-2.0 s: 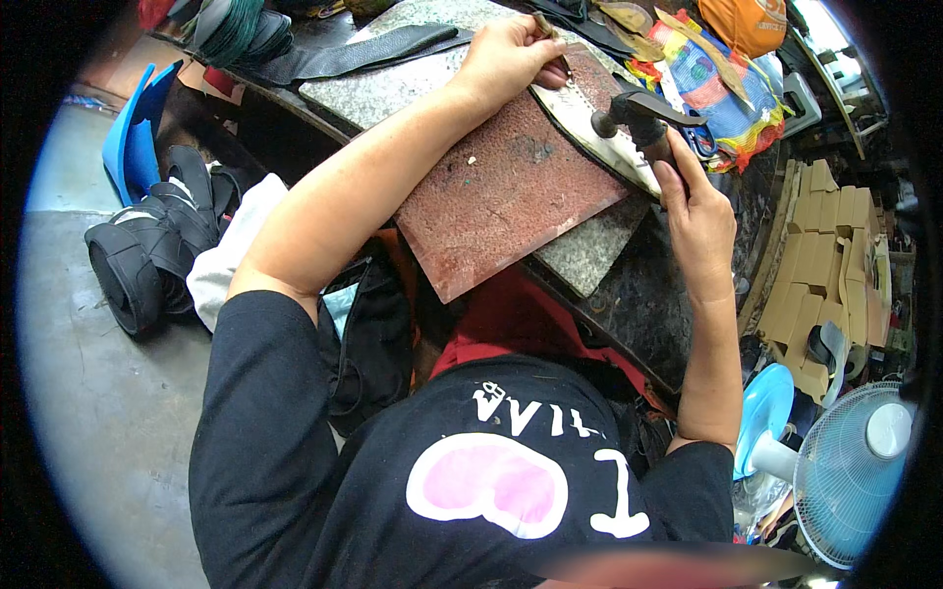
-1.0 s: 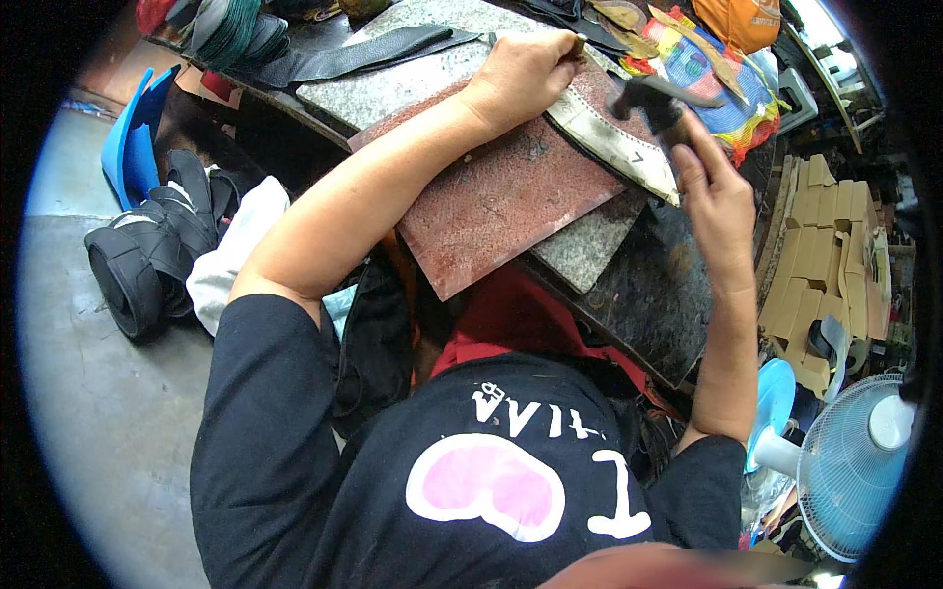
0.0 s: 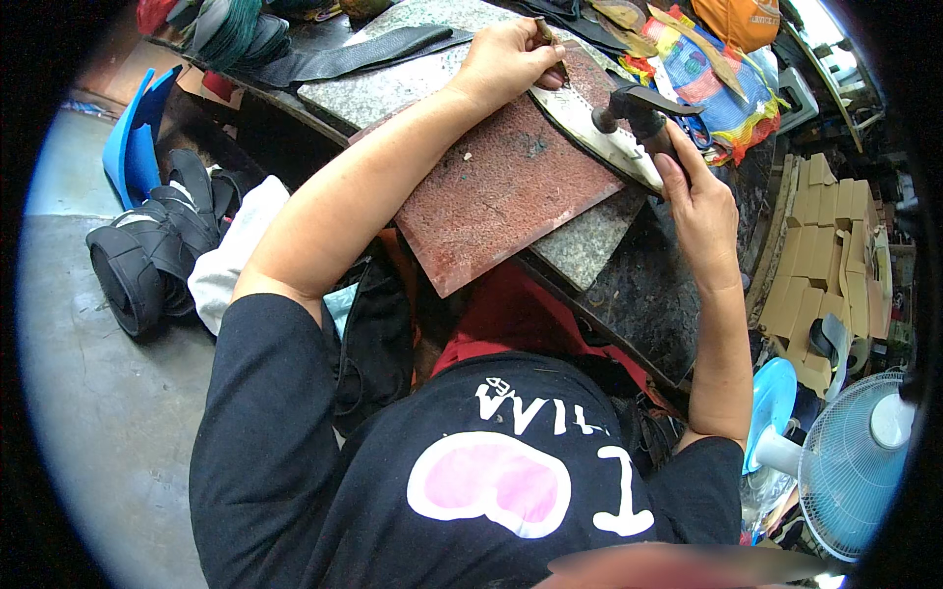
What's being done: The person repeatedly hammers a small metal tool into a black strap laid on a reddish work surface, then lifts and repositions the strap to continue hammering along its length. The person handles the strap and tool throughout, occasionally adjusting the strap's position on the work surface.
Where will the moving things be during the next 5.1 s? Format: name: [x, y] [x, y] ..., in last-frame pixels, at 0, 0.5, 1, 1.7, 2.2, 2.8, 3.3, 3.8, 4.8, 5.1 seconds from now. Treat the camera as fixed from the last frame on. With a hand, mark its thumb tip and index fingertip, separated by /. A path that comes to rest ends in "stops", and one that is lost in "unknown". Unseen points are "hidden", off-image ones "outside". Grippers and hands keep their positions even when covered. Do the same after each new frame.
claw hammer with dark handle: [648, 121] [790, 85] [647, 127] [826, 103] [653, 128] [707, 98] [663, 128] [657, 133] [656, 136] [673, 127]
small metal punch: [551, 44] [600, 63] [538, 37] [595, 61] [565, 50] [590, 62] [584, 58] [569, 55] [569, 57] [595, 65]
left hand: [567, 52]/[562, 53] [594, 77]/[598, 62] [557, 36]/[557, 43] [586, 78]/[588, 63] [573, 59]/[565, 53] [586, 76]/[589, 59] [583, 72]/[580, 56] [581, 69]/[576, 65] [581, 66]/[574, 65] [594, 85]/[594, 66]
right hand: [660, 160]/[666, 127] [777, 109]/[774, 62] [657, 165]/[669, 130] [821, 136]/[827, 95] [662, 165]/[670, 131] [716, 143]/[723, 105] [680, 164]/[687, 128] [668, 171]/[678, 137] [666, 174]/[675, 142] [698, 158]/[700, 123]

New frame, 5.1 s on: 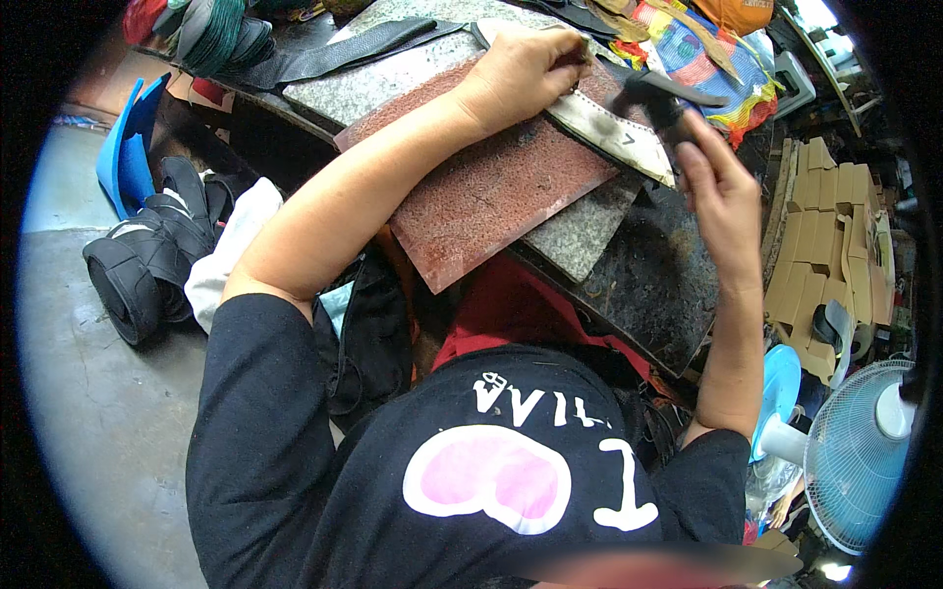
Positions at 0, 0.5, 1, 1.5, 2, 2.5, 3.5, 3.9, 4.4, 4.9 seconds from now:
claw hammer with dark handle: [666, 110] [681, 108] [742, 104] [817, 107] [662, 130] [667, 128] [669, 134] [833, 122] [669, 139] [676, 138]
small metal punch: [584, 50] [587, 54] [563, 48] [600, 55] [567, 49] [582, 59] [575, 55] [614, 74] [581, 57] [592, 65]
left hand: [583, 70]/[583, 52] [587, 72]/[586, 57] [569, 53]/[565, 58] [590, 76]/[592, 58] [576, 60]/[572, 56] [588, 77]/[584, 64] [588, 66]/[577, 64] [604, 87]/[604, 71] [592, 67]/[587, 58] [603, 81]/[598, 67]

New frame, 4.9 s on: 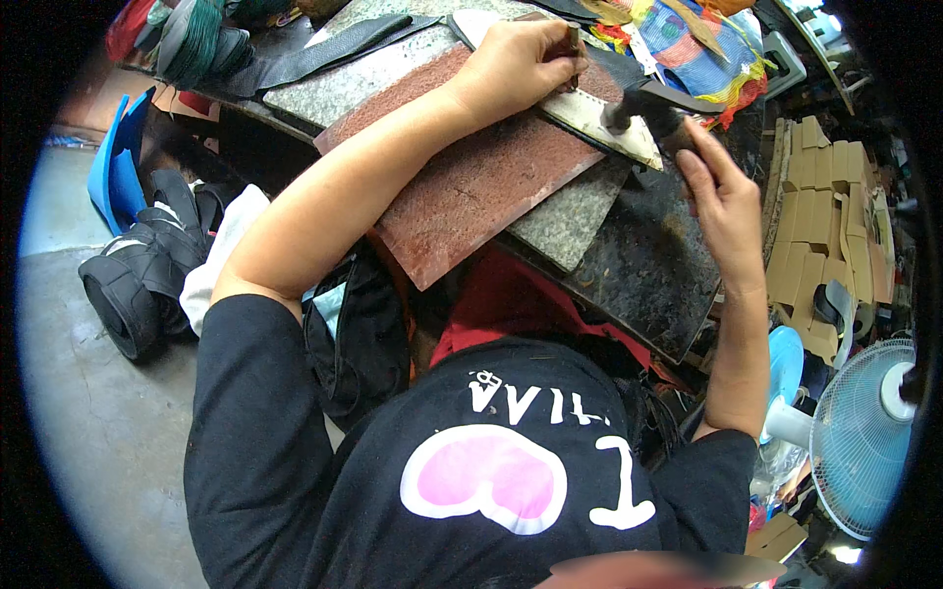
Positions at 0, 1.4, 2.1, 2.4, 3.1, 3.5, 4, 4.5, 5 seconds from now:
claw hammer with dark handle: [663, 119] [853, 156] [666, 125] [669, 126] [668, 128] [667, 127] [735, 97] [669, 128] [716, 108]
small metal punch: [573, 50] [611, 64] [571, 48] [575, 49] [573, 49] [576, 50] [625, 76] [582, 52] [602, 63]
left hand: [585, 66]/[579, 52] [600, 81]/[607, 63] [580, 52]/[574, 56] [587, 63]/[581, 57] [587, 57]/[581, 55] [589, 62]/[581, 59] [614, 88]/[621, 71] [585, 54]/[579, 58] [606, 74]/[600, 58]
right hand: [689, 155]/[693, 119] [841, 148]/[805, 106] [678, 164]/[684, 130] [688, 160]/[696, 124] [678, 168]/[686, 131] [680, 170]/[687, 134] [771, 154]/[774, 102] [679, 163]/[685, 130] [739, 150]/[743, 109]

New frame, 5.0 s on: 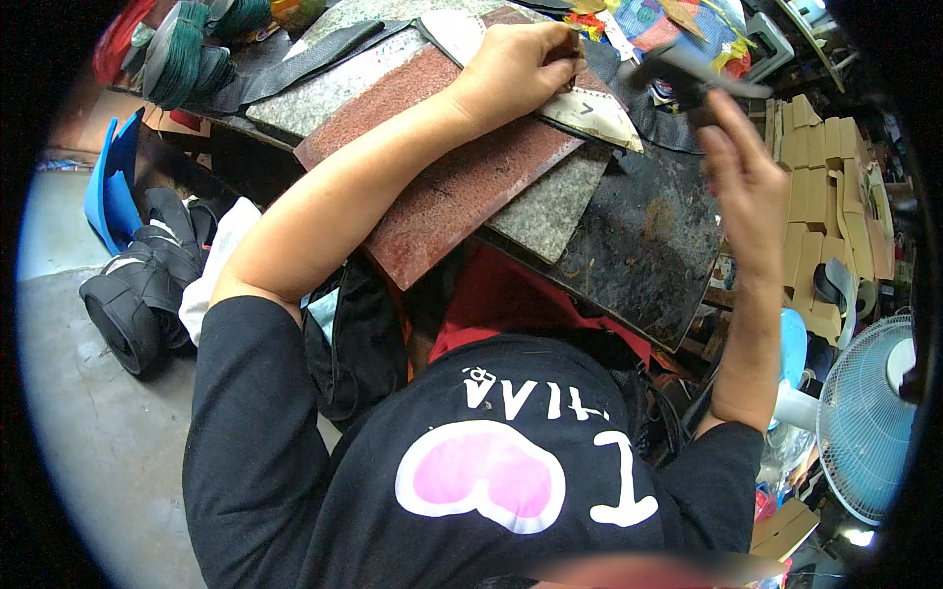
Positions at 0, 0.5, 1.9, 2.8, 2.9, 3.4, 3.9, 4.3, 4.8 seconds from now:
claw hammer with dark handle: [693, 87] [663, 99] [650, 112] [672, 104] [657, 114] [689, 97] [688, 104] [663, 114] [853, 182]
small metal punch: [575, 52] [581, 49] [560, 37] [598, 55] [575, 48] [592, 51] [610, 59] [582, 48] [629, 68]
left hand: [579, 63]/[573, 47] [581, 66]/[581, 52] [568, 42]/[566, 51] [596, 68]/[596, 53] [589, 58]/[584, 49] [600, 64]/[591, 51] [607, 73]/[610, 55] [587, 54]/[583, 60] [623, 88]/[623, 71]
right hand: [719, 127]/[721, 85] [683, 143]/[688, 106] [666, 149]/[671, 117] [688, 144]/[693, 111] [671, 147]/[676, 116] [711, 131]/[713, 97] [698, 145]/[703, 111] [679, 152]/[684, 124] [812, 152]/[810, 101]

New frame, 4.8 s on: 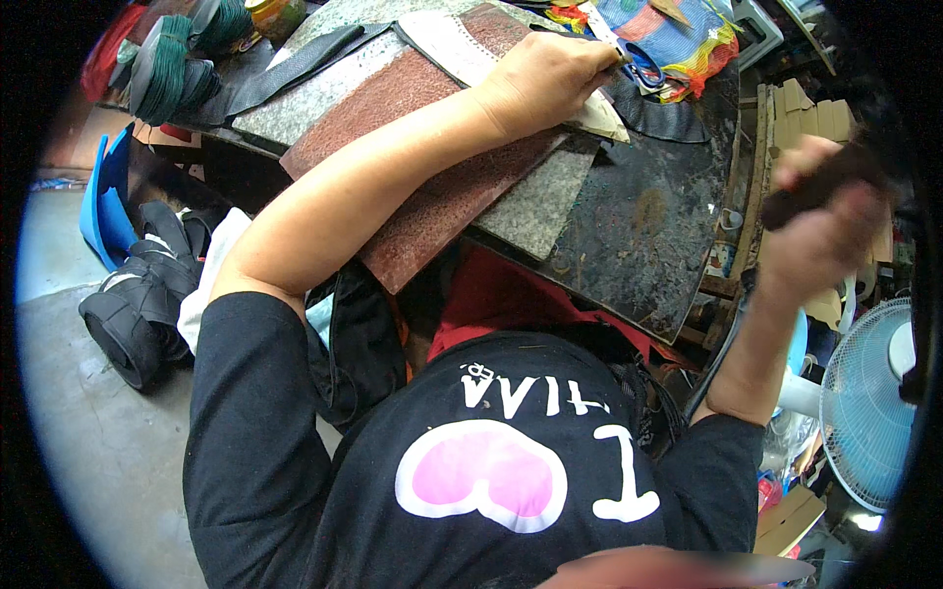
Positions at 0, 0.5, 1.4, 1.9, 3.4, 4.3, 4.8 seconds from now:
claw hammer with dark handle: [847, 165] [647, 104] [710, 87] [652, 109] [657, 184] [661, 200] [664, 208]
small metal punch: [613, 59] [555, 27] [611, 53] [578, 38] [581, 25] [630, 87] [580, 44]
curved white pattern template: [474, 59] [474, 59] [474, 59] [474, 59] [474, 59] [499, 78] [487, 50]
black leather strap: hidden hidden hidden hidden hidden [632, 151] [604, 118]
left hand: [607, 79]/[607, 62] [580, 37]/[578, 42] [611, 72]/[607, 55] [582, 47]/[576, 48] [598, 42]/[586, 41] [624, 156]/[605, 97] [578, 94]/[570, 66]
right hand: [803, 135]/[799, 84] [660, 136]/[664, 105] [705, 133]/[707, 99] [666, 145]/[670, 118] [677, 203]/[677, 168] [655, 118]/[624, 108] [630, 134]/[623, 132]

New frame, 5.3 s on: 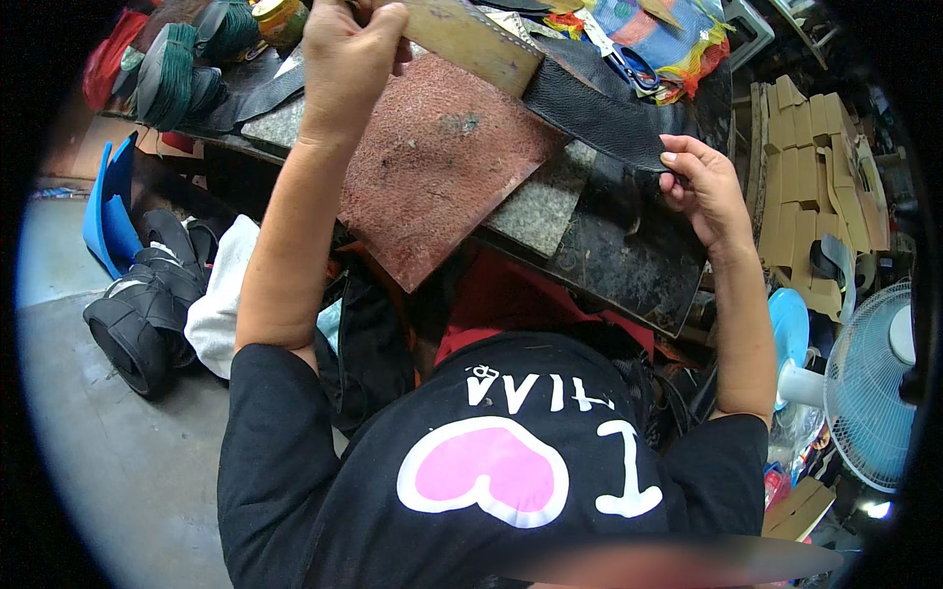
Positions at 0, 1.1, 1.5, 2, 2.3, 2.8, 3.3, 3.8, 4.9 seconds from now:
small metal punch: hidden hidden [580, 61] [554, 30] [477, 1] [337, 22] [205, 114] [296, 49] [486, 71]
curved white pattern template: [471, 41] [462, 116] [483, 153] stops
black leather strap: [582, 100] [629, 160] [647, 153] [657, 135] [624, 113] [501, 79] [327, 113] [306, 64] [319, 62]
left hand: [388, 6]/[368, 4] [545, 223]/[535, 185] [569, 99]/[561, 62] [554, 72]/[546, 46] [513, 50]/[487, 25] [386, 55]/[371, 39] [243, 120]/[222, 112] [316, 69]/[287, 58] [498, 95]/[481, 73]
right hand: [665, 152]/[656, 139] [739, 204]/[733, 197] [752, 179]/[746, 173] [758, 174]/[750, 169] [744, 152]/[737, 148] [688, 85]/[680, 82] [496, 43]/[483, 40] [409, 41]/[399, 14] [675, 221]/[677, 187]

